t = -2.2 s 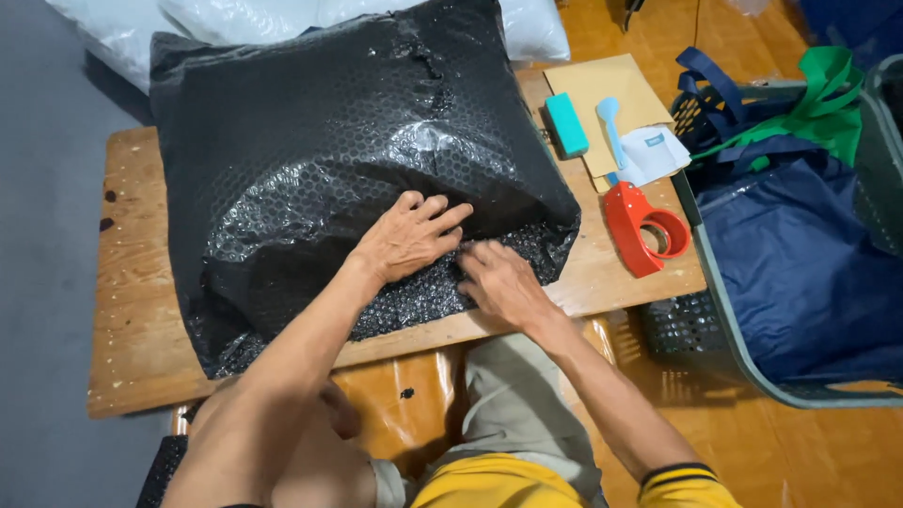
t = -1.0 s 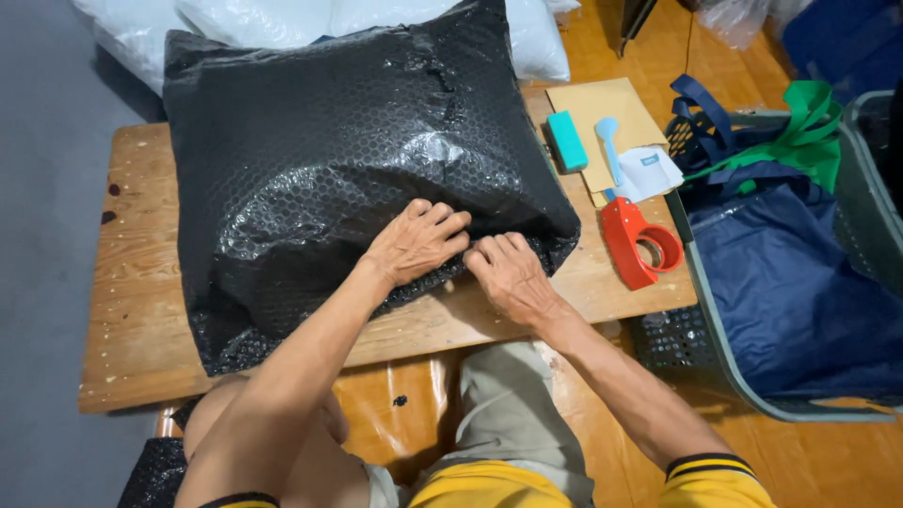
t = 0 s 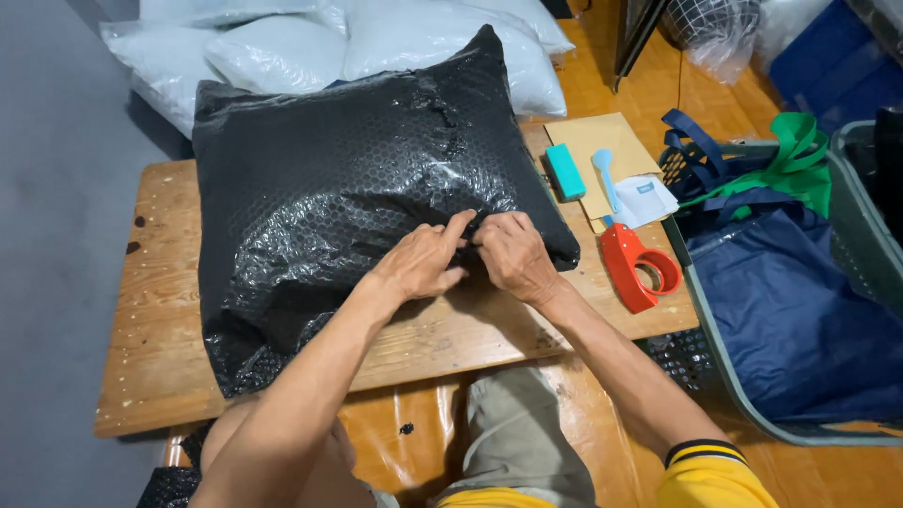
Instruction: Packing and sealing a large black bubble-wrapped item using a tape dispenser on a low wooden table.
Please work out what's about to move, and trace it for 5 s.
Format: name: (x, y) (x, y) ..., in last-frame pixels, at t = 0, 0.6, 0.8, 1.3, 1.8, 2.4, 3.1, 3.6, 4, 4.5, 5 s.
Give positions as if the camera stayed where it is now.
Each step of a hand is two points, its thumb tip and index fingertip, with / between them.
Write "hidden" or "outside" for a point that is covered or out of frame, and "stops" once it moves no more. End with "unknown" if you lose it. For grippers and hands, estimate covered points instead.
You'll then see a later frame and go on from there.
left hand: (456, 274)/(471, 215) (457, 251)/(467, 220) (458, 255)/(468, 218) (466, 253)/(468, 222) (457, 230)/(454, 218) (461, 235)/(455, 225) (457, 229)/(450, 229) (456, 228)/(454, 227) (447, 226)/(457, 232) (453, 227)/(458, 233) (455, 226)/(458, 232)
right hand: (478, 235)/(476, 238) (474, 231)/(487, 226) (476, 234)/(487, 227) (471, 233)/(485, 228) (472, 238)/(491, 231) (472, 222)/(491, 218) (509, 232)/(522, 226) (509, 228)/(529, 213) (525, 213)/(534, 207) (604, 307)/(606, 304) (586, 361)/(587, 358)

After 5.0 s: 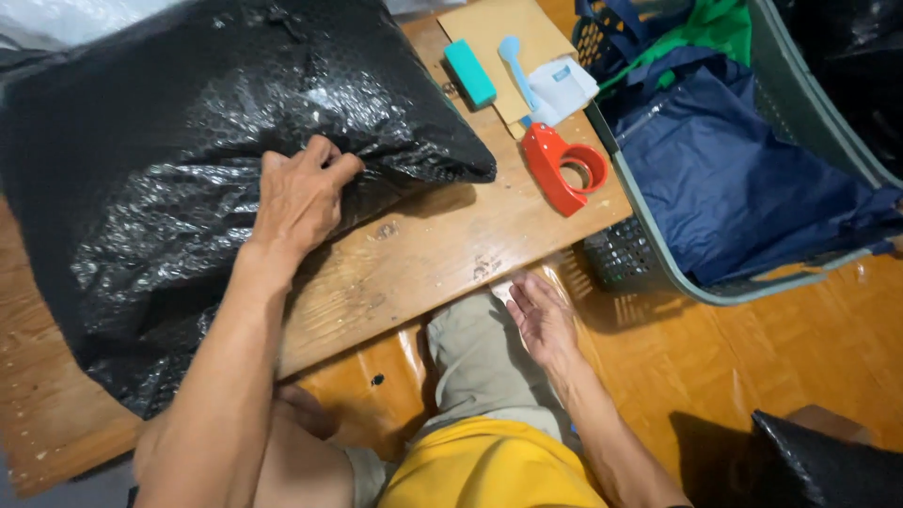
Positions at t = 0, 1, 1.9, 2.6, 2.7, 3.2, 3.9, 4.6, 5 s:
black bubble-wrapped package: (212, 169) (225, 171) (226, 170) (231, 168) (230, 167) (234, 167) (235, 164) (234, 165) (221, 154)
clear tape strip: (504, 292) (394, 260) (338, 149) hidden hidden hidden hidden hidden hidden
left hand: (343, 171)/(350, 177) (351, 174)/(348, 179) (341, 176)/(348, 154) (342, 177)/(345, 156) (344, 178)/(346, 158) (349, 179)/(348, 160) (349, 174)/(370, 155) (346, 178)/(361, 140) (270, 208)/(268, 183)
right hand: (528, 281)/(529, 277) (397, 287)/(384, 218) (369, 174)/(329, 128) (366, 165)/(336, 115) (371, 166)/(349, 102) (369, 138)/(382, 89) (375, 171)/(382, 98) (374, 184)/(364, 129) (347, 179)/(338, 161)

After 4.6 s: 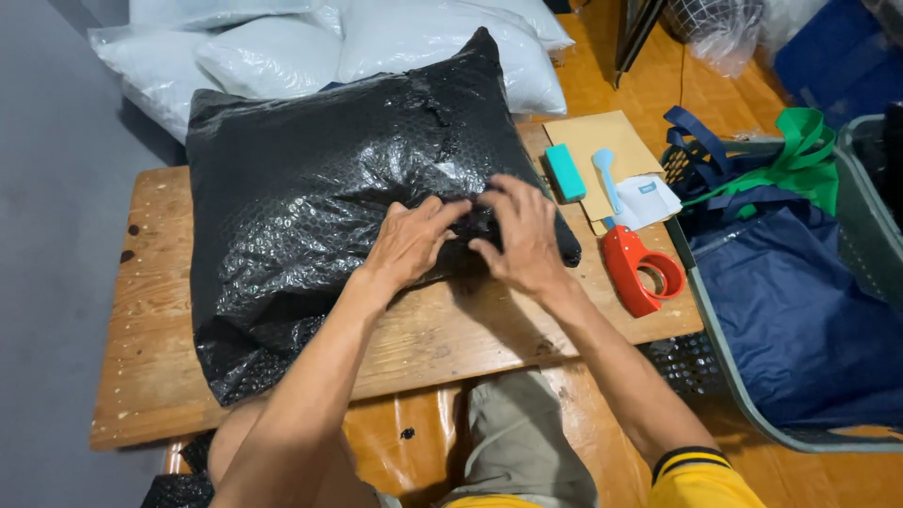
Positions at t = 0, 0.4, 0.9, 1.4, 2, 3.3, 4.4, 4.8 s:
black bubble-wrapped package: (367, 207) (364, 197) (357, 190) (347, 184) (344, 185) (344, 187) (364, 192) (362, 193)
left hand: (449, 235)/(471, 206) (390, 247)/(394, 227) (330, 284)/(313, 276) (332, 284)/(310, 269) (311, 279)/(309, 276) (313, 288)/(301, 279) (336, 266)/(323, 259) (342, 269)/(333, 253)
right hand: (473, 244)/(479, 199) (451, 236)/(450, 219) (352, 297)/(358, 299) (350, 308)/(361, 309) (355, 310)/(363, 309) (352, 308)/(357, 307) (344, 256)/(361, 244) (343, 252)/(357, 244)

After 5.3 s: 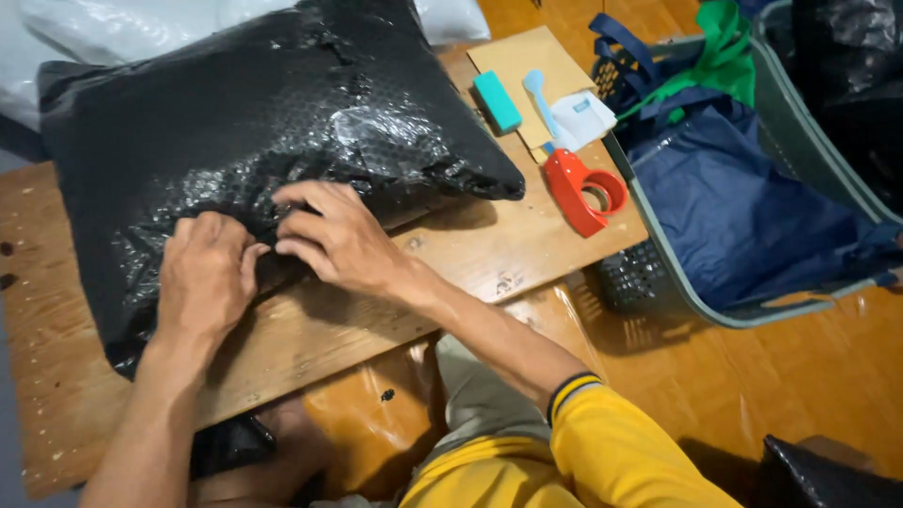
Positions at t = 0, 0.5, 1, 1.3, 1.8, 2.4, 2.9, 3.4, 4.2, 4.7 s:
black bubble-wrapped package: (275, 162) (278, 148) (274, 144) (271, 158) (251, 155) (241, 161) (251, 160) stops
clear tape strip: hidden (567, 292) (571, 278) (589, 274) (313, 281) hidden hidden hidden hidden hidden
left hand: (253, 248)/(247, 244) (261, 243)/(247, 241) (260, 238)/(245, 242) (258, 251)/(243, 252) (263, 245)/(246, 242) (255, 241)/(248, 241) (254, 249)/(243, 247) (249, 252)/(230, 243) (248, 252)/(226, 246) (249, 248)/(244, 228)
right hand: (283, 247)/(287, 239) (578, 309)/(575, 305) (585, 282)/(580, 274) (599, 273)/(608, 277) (314, 282)/(311, 282) (259, 254)/(256, 245) (264, 235)/(249, 225) (253, 236)/(232, 165) (254, 243)/(241, 180) (274, 245)/(243, 181)

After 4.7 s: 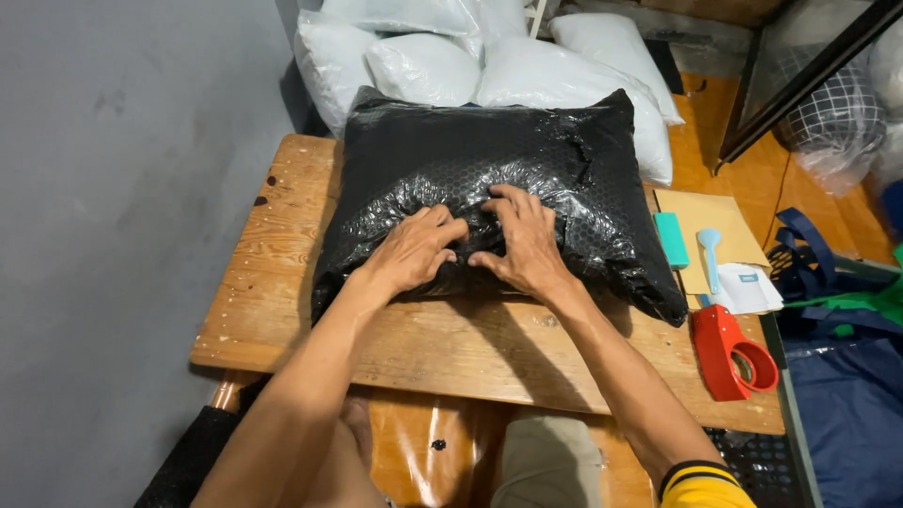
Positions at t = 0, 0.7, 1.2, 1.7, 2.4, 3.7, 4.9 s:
left hand: (453, 256)/(459, 241) (457, 255)/(452, 251) (364, 207)/(319, 186) (379, 246)/(343, 246) (389, 317)/(347, 297) (387, 343)/(327, 272) (363, 338)/(355, 327)
right hand: (473, 262)/(483, 209) (461, 266)/(480, 216) (501, 268)/(544, 214) (530, 269)/(572, 208) (401, 351)/(406, 359) (388, 358)/(389, 371) (378, 337)/(374, 335)

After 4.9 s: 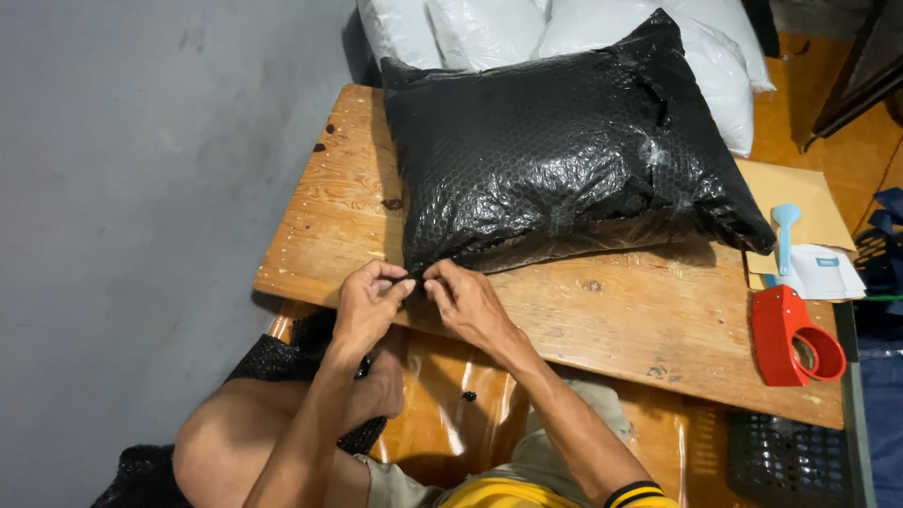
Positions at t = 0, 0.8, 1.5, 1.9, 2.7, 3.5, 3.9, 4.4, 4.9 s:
black bubble-wrapped package: (557, 158) (539, 154) (537, 175) (531, 176) (595, 155) (505, 129) (528, 140) (537, 139) (536, 142)
clear tape strip: hidden hidden hidden (811, 441) (601, 332) (615, 170) (514, 309) (512, 303) hidden
left hand: (414, 288)/(406, 277) (406, 290)/(402, 294) (430, 302)/(441, 296) (422, 312)/(426, 303) (462, 292)/(453, 291) (499, 292)/(480, 278) (509, 299)/(494, 292) (511, 296)/(500, 288) (515, 300)/(508, 291)
right hand: (430, 285)/(427, 284) (417, 278)/(449, 250) (743, 428)/(730, 426) (826, 454)/(800, 445) (604, 343)/(631, 297) (618, 166)/(678, 139) (529, 316)/(559, 288) (522, 309)/(552, 287) (560, 316)/(595, 293)

